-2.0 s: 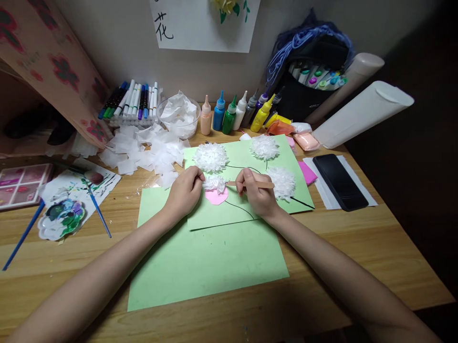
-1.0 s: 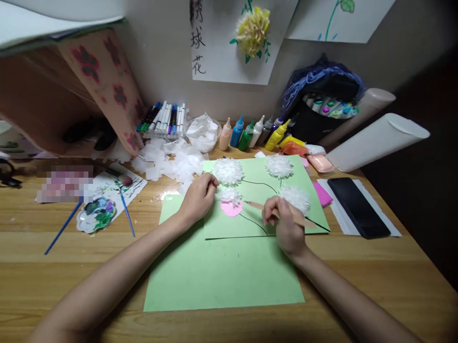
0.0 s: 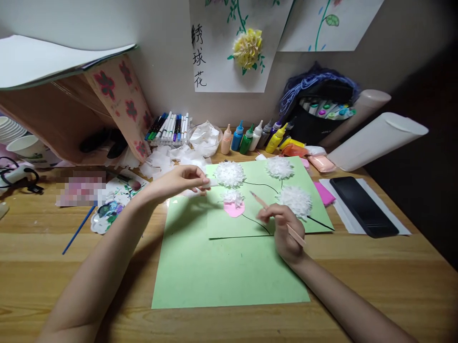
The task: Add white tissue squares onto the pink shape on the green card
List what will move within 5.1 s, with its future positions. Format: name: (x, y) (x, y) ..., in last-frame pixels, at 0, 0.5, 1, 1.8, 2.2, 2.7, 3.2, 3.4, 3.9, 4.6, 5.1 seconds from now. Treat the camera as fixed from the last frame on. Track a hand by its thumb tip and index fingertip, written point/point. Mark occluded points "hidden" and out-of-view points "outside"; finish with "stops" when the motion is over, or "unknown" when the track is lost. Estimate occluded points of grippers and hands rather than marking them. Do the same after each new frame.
wooden sculpting tool: (278, 218) (282, 210) (276, 213) (284, 214) (274, 216) (270, 213) (251, 189) (238, 185) (273, 204) (259, 197) (269, 197)
white tissue square: (212, 182) (251, 213) (249, 210) (250, 207) (246, 200) (245, 200) hidden hidden hidden hidden hidden
left hand: (212, 182)/(205, 185) (252, 212)/(249, 204) (250, 212)/(253, 199) (243, 204)/(247, 198) (243, 202)/(246, 195) (216, 183)/(219, 183) stops
right hand: (276, 214)/(264, 220) (258, 210)/(270, 211) (254, 215)/(269, 214) (281, 211)/(266, 207) (272, 208)/(260, 219) (268, 206)/(256, 216) (239, 182)/(249, 200) (227, 182)/(243, 197) (272, 193)/(263, 211) (251, 186)/(254, 206) (260, 186)/(261, 207)

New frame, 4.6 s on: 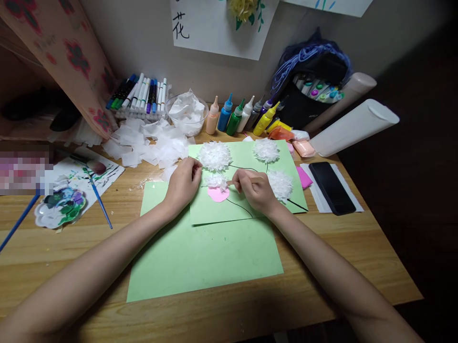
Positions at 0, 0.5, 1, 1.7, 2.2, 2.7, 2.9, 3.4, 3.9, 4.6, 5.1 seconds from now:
wooden sculpting tool: (245, 182) (256, 182) (259, 206) (260, 208) (282, 209) (265, 205) (259, 199) (255, 196) (241, 173) (253, 190) (243, 169)
white tissue square: hidden hidden hidden (172, 149) (229, 190) (234, 191) (232, 188) (227, 184) hidden hidden hidden
left hand: (198, 170)/(202, 169) (199, 170)/(202, 170) (167, 153)/(165, 146) (168, 148)/(169, 150) (229, 181)/(227, 186) (228, 184)/(229, 188) (229, 183)/(228, 187) (203, 176)/(204, 182) stops
right hand: (238, 170)/(240, 191) (249, 170)/(247, 193) (263, 197)/(247, 210) (264, 200)/(248, 213) (289, 201)/(267, 211) (266, 197)/(254, 210) (259, 190)/(249, 204) (251, 189)/(242, 202) (234, 164)/(239, 186) (250, 180)/(243, 197) (238, 155)/(237, 178)

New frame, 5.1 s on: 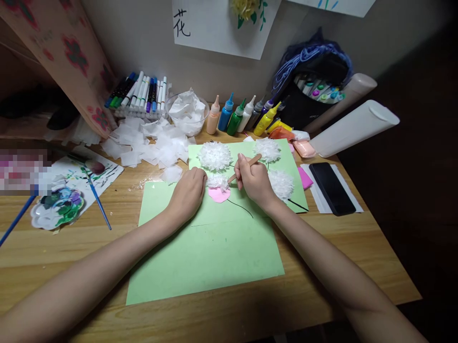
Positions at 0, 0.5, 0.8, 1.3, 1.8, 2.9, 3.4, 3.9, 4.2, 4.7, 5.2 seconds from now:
wooden sculpting tool: (244, 169) (263, 199) (264, 198) (283, 197) (265, 203) (244, 175) (265, 179) (262, 194) (263, 195) (269, 200) (267, 212)
white tissue square: hidden hidden (176, 145) (233, 199) (234, 192) hidden hidden hidden hidden hidden hidden
white tissue square: hidden hidden hidden hidden hidden hidden hidden hidden (176, 143) (218, 190) (236, 194)
left hand: (204, 177)/(204, 183) (188, 164)/(186, 161) (183, 161)/(177, 157) (229, 188)/(227, 191) (232, 187)/(229, 190) (198, 180)/(202, 178) (199, 180)/(202, 178) (182, 162)/(176, 150) (181, 154)/(182, 155) (218, 184)/(215, 188) (231, 191)/(232, 195)
right hand: (239, 155)/(237, 179) (266, 187)/(251, 206) (269, 187)/(253, 205) (291, 186)/(270, 201) (265, 194)/(254, 210) (236, 163)/(240, 185) (264, 166)/(255, 186) (265, 182)/(251, 199) (267, 182)/(253, 198) (278, 190)/(259, 205) (268, 203)/(256, 218)

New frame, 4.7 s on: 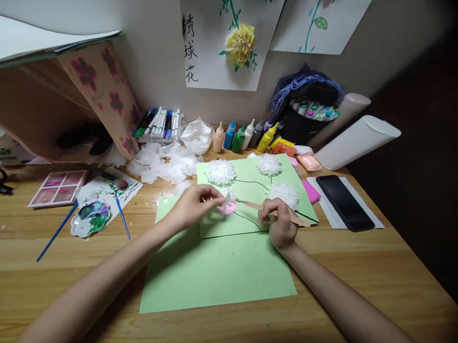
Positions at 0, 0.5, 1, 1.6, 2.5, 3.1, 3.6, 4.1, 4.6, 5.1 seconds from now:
wooden sculpting tool: (273, 212) (271, 224) (263, 211) (241, 184) (271, 211) (268, 213) (271, 214) (270, 214) (272, 215) (271, 225)
white tissue square: (225, 203) (242, 207) (237, 200) hidden hidden hidden hidden hidden hidden hidden
white tissue square: hidden hidden hidden hidden (185, 187) (175, 186) (170, 186) (177, 187) (184, 188) (234, 207)
left hand: (224, 197)/(222, 202) (237, 204)/(238, 208) (213, 190)/(213, 194) (208, 196)/(209, 198) (183, 189)/(180, 185) (177, 181)/(175, 185) (176, 178)/(165, 183) (181, 183)/(169, 186) (195, 186)/(189, 191) (234, 203)/(232, 206)
right hand: (280, 203)/(264, 217) (271, 215)/(261, 230) (260, 202)/(253, 217) (229, 178)/(242, 196) (274, 200)/(261, 216) (275, 201)/(260, 216) (273, 203)/(260, 218) (273, 204)/(259, 219) (277, 204)/(262, 221) (271, 216)/(262, 231)

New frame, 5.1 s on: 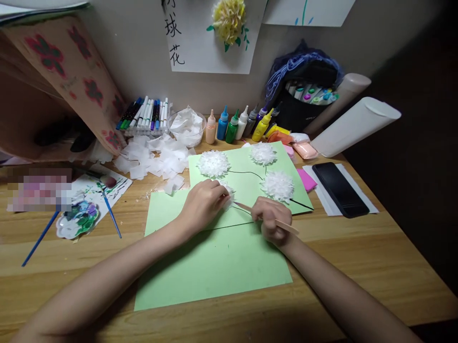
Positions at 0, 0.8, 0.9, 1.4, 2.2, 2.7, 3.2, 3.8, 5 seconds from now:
wooden sculpting tool: (266, 217) (248, 198) (243, 191) (251, 179) (267, 202) (264, 213) (243, 212) (241, 212) (237, 198)
white tissue square: (228, 200) (225, 192) hidden hidden hidden hidden hidden hidden hidden
white tissue square: hidden hidden hidden hidden (169, 179) (217, 200) (219, 196) (220, 195) hidden
left hand: (228, 196)/(226, 199) (210, 183)/(209, 188) (209, 182)/(208, 187) (207, 182)/(208, 187) (159, 182)/(160, 186) (212, 200)/(215, 202) (217, 193)/(218, 194) (216, 193)/(217, 197) (201, 181)/(201, 190)
right hand: (265, 208)/(256, 223) (243, 191)/(242, 208) (238, 181)/(240, 201) (242, 165)/(243, 187) (271, 190)/(259, 208) (267, 202)/(253, 219) (240, 208)/(234, 221) (236, 206)/(231, 218) (233, 186)/(231, 205)

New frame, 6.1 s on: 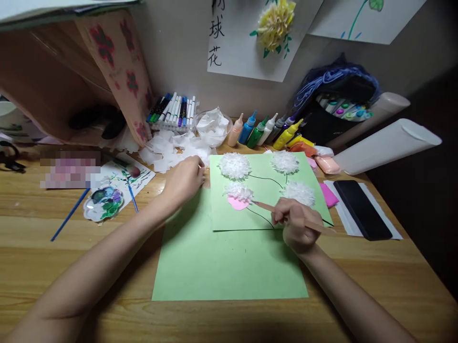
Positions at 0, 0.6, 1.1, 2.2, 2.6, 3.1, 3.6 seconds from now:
wooden sculpting tool: (293, 217) (291, 224) (281, 227) (256, 188) (285, 209) (276, 219) (277, 217)
white tissue square: hidden (194, 177) (239, 201) hidden hidden hidden hidden
left hand: (203, 172)/(202, 175) (190, 175)/(188, 177) (234, 203)/(233, 204) (226, 179)/(224, 191) (226, 179)/(225, 191) (206, 163)/(205, 169) (195, 166)/(193, 163)
right hand: (289, 205)/(276, 224) (293, 215)/(278, 231) (278, 219)/(266, 233) (250, 176)/(248, 194) (280, 194)/(269, 213) (285, 198)/(279, 224) (285, 199)/(279, 222)

